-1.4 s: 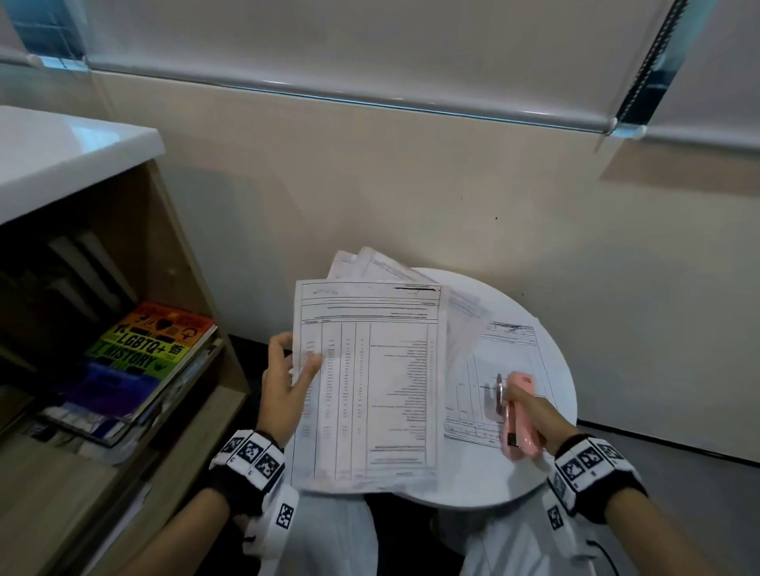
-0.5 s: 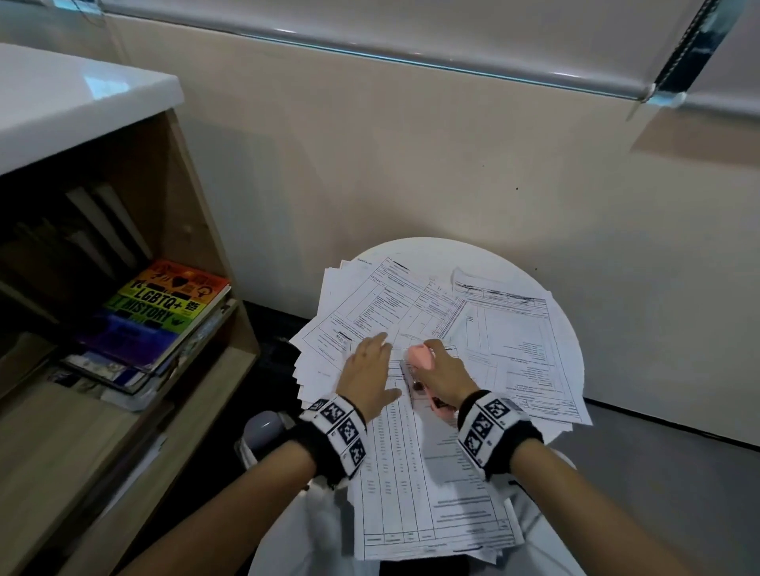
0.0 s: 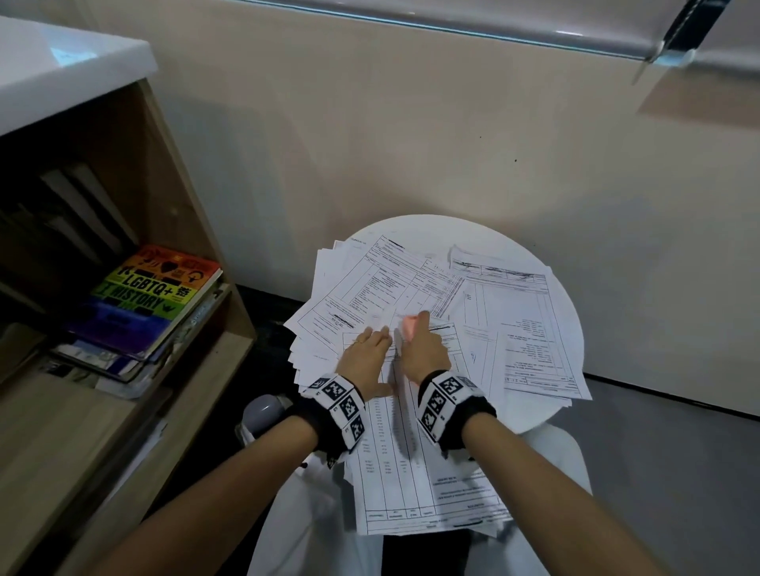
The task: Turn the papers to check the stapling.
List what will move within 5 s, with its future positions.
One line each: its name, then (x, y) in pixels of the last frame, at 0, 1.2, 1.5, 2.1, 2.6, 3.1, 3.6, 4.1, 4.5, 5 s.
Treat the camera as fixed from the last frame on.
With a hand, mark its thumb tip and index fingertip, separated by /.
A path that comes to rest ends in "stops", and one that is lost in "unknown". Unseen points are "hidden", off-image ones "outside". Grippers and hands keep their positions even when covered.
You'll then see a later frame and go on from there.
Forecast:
pink stapler: (411, 333) (461, 343) (455, 334) (462, 346) (466, 350) (457, 336) (451, 325) (467, 315) (444, 308) (410, 341)
set of printed sheets with number columns: (416, 433) (422, 429) (423, 432) (423, 434) (421, 434) (423, 431) (426, 431) (432, 430) (424, 422) (424, 422)
left hand: (397, 390)/(390, 331) (425, 376)/(418, 338) (422, 393)/(428, 336) (420, 391)/(434, 339) (418, 392)/(439, 338) (421, 393)/(438, 340) (428, 388)/(439, 343) (429, 388)/(441, 341) (422, 313)/(422, 308) (291, 325)/(293, 324)
right hand: (405, 341)/(417, 319) (449, 346)/(461, 330) (442, 336)/(458, 322) (451, 345)/(468, 335) (454, 348)/(472, 340) (455, 346)/(467, 323) (450, 336)/(464, 313) (458, 318)/(477, 307) (430, 313)/(448, 295) (397, 348)/(411, 326)

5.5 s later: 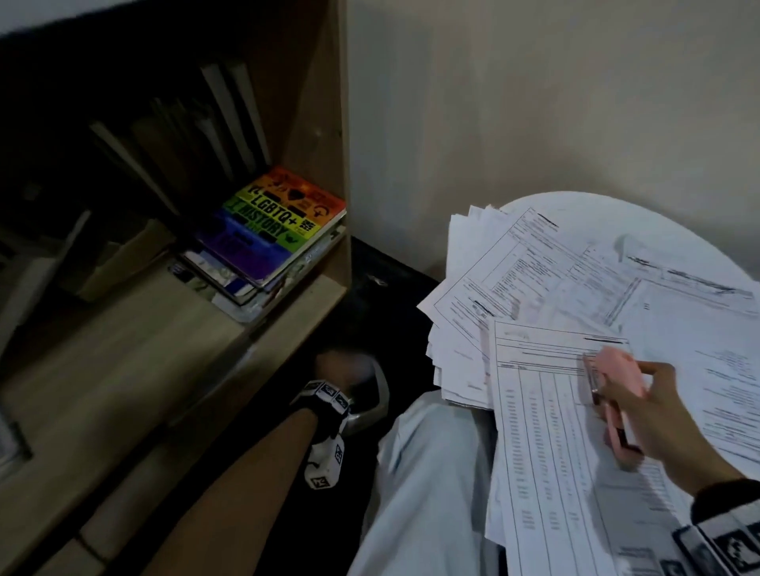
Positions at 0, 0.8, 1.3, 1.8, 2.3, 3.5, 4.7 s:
pink stapler: (620, 401) (620, 406) (703, 458) (736, 458) (752, 445) outside outside
set of printed sheets with number columns: (576, 457) (576, 457) (572, 456) (577, 456) (577, 444) (654, 394) (713, 285)
left hand: (361, 372)/(361, 379) (480, 362)/(471, 365) (526, 380)/(521, 366) (576, 346)/(583, 331) (601, 363)/(582, 338) (624, 261)/(608, 247) (685, 212)/(691, 195)
right hand: (601, 381)/(624, 362) (607, 387)/(615, 386) (683, 436)/(682, 435) (720, 440)/(712, 443) (734, 424)/(712, 426) outside outside

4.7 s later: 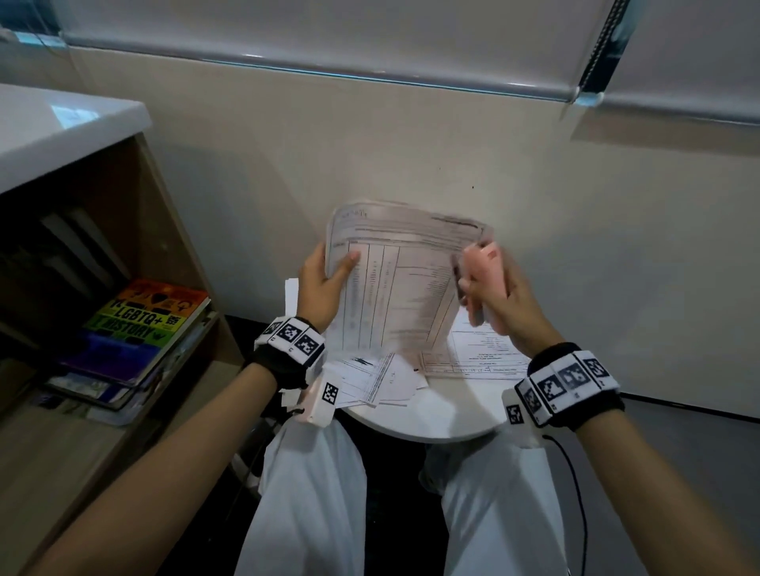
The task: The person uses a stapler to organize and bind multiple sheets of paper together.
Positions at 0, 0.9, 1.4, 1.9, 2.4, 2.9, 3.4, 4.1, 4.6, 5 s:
pink stapler: (482, 280) (390, 176) (521, 212) (520, 342) (506, 312) (474, 354) (474, 356) (436, 329) (396, 340) (406, 353)
set of printed sheets with number columns: (398, 283) (413, 350) (401, 334) (450, 339) (466, 314) stops
set of printed forms with signatures: (366, 378) (366, 378) (366, 378) (366, 378) (360, 325) (360, 327) (344, 315) (397, 403) (389, 411) (388, 410)
left hand: (356, 251)/(357, 242) (365, 256)/(381, 270) (352, 260)/(367, 266) (359, 299)/(356, 300) (338, 334)/(297, 320) (315, 316)/(302, 308) (298, 304)/(288, 304) (357, 376)/(339, 360) (366, 382)/(372, 333) (371, 378)/(372, 328)
right hand: (457, 281)/(466, 252) (363, 156)/(363, 182) (511, 177)/(498, 185) (501, 328)/(496, 341) (492, 308)/(499, 318) (458, 347)/(459, 354) (459, 347)/(460, 355) (426, 331)/(433, 321) (389, 343)/(402, 328) (402, 357)/(404, 341)

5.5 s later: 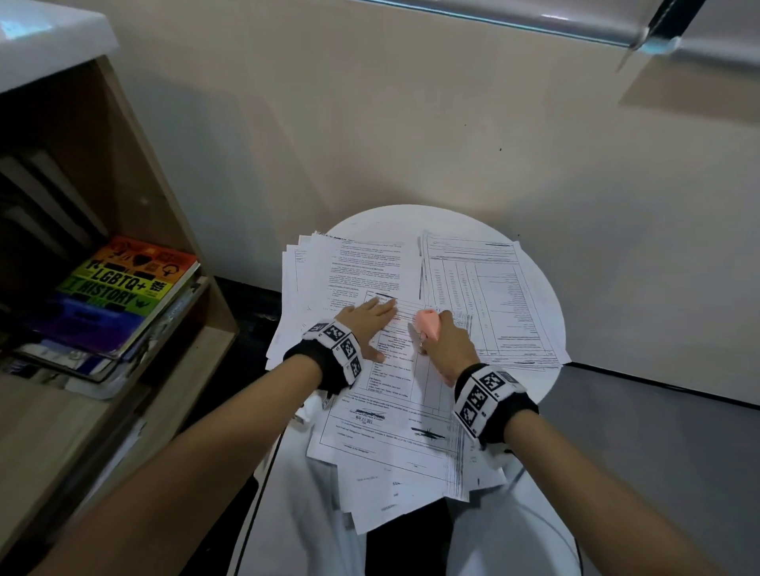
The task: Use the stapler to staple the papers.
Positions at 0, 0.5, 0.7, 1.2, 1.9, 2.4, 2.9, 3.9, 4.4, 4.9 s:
pink stapler: (427, 330) (452, 333) (468, 344) (500, 360) (451, 332) (442, 322) (438, 311) (507, 374) (511, 377) (513, 376)
set of printed forms with signatures: (398, 398) (408, 402) (417, 406) (428, 405) (417, 405) (416, 404) (417, 399) (422, 394) (425, 394) (421, 383)
left hand: (382, 359)/(396, 306) (379, 366)/(398, 332) (406, 382)/(408, 331) (455, 371)/(456, 329) (429, 357)/(427, 316) (429, 356)/(426, 321) (428, 357)/(426, 323) (432, 359)/(468, 341) (465, 413)/(485, 379) (459, 370)/(445, 316)
right hand: (425, 337)/(434, 320) (444, 338)/(458, 326) (461, 347)/(474, 335) (497, 358)/(509, 349) (445, 340)/(455, 319) (443, 339)/(453, 310) (436, 323)/(452, 302) (497, 380)/(511, 366) (499, 380)/(515, 367) (500, 369)/(518, 361)

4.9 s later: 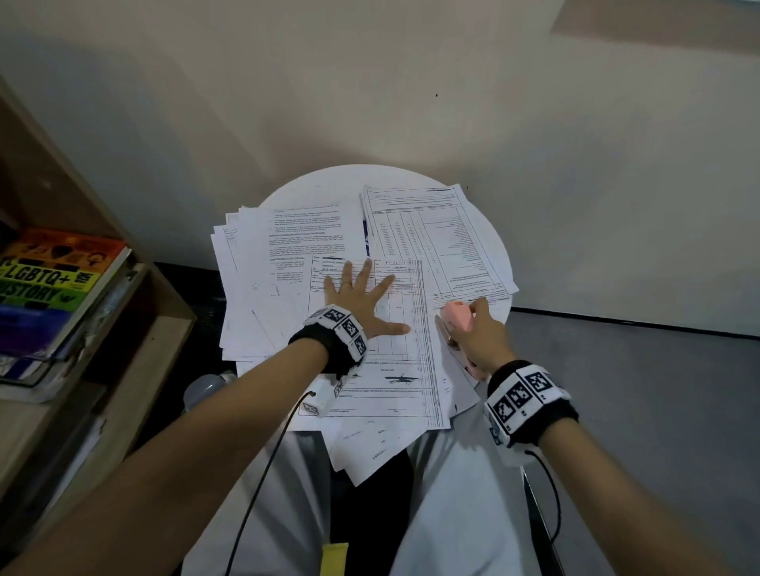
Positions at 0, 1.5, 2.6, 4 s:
pink stapler: (460, 327) (449, 333) (380, 299) (305, 278)
set of printed forms with signatures: (370, 344) (363, 362) (364, 357) (358, 345)
left hand: (407, 328)/(392, 275) (319, 374)/(285, 335) (323, 343)/(316, 305) (279, 284)/(277, 275)
right hand: (446, 321)/(464, 312) (435, 329)/(441, 333) (371, 299)/(376, 279) (303, 289)/(296, 254)

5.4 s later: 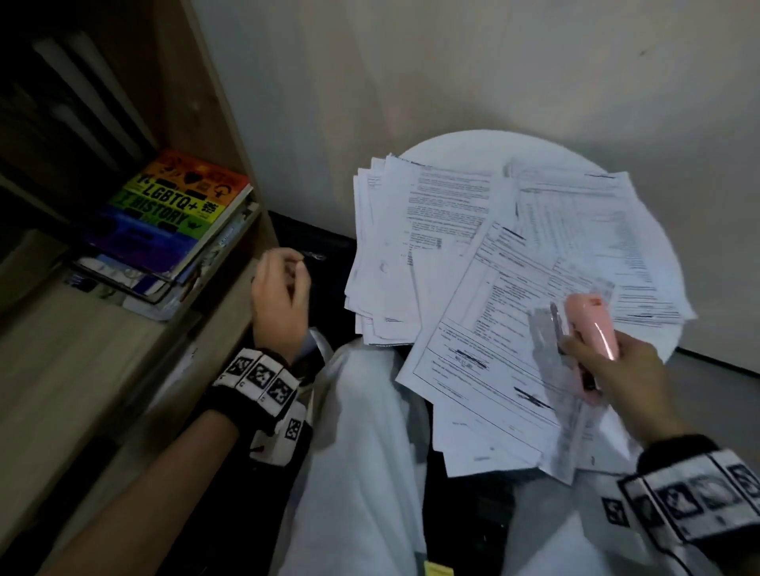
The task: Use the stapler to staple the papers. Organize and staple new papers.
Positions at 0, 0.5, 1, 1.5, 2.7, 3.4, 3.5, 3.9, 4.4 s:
pink stapler: (591, 341) (600, 355) (599, 355) (591, 354) outside (719, 176) outside outside outside
set of printed forms with signatures: (511, 350) (540, 362) (532, 371) (521, 374) (745, 155) (652, 149) (640, 155) (652, 296) (620, 296)
left hand: (299, 261)/(302, 260) (479, 344)/(450, 296) (461, 352)/(453, 311) (447, 331)/(410, 308) (557, 97)/(527, 70) (528, 93)/(533, 77) (528, 69)/(529, 49) (527, 131)/(540, 115) (520, 116)/(524, 122)
right hand: (562, 342)/(568, 354) (583, 345)/(582, 351) (584, 348)/(580, 354) (574, 351)/(585, 363) (759, 184)/(738, 158) (689, 162)/(727, 133) outside outside outside

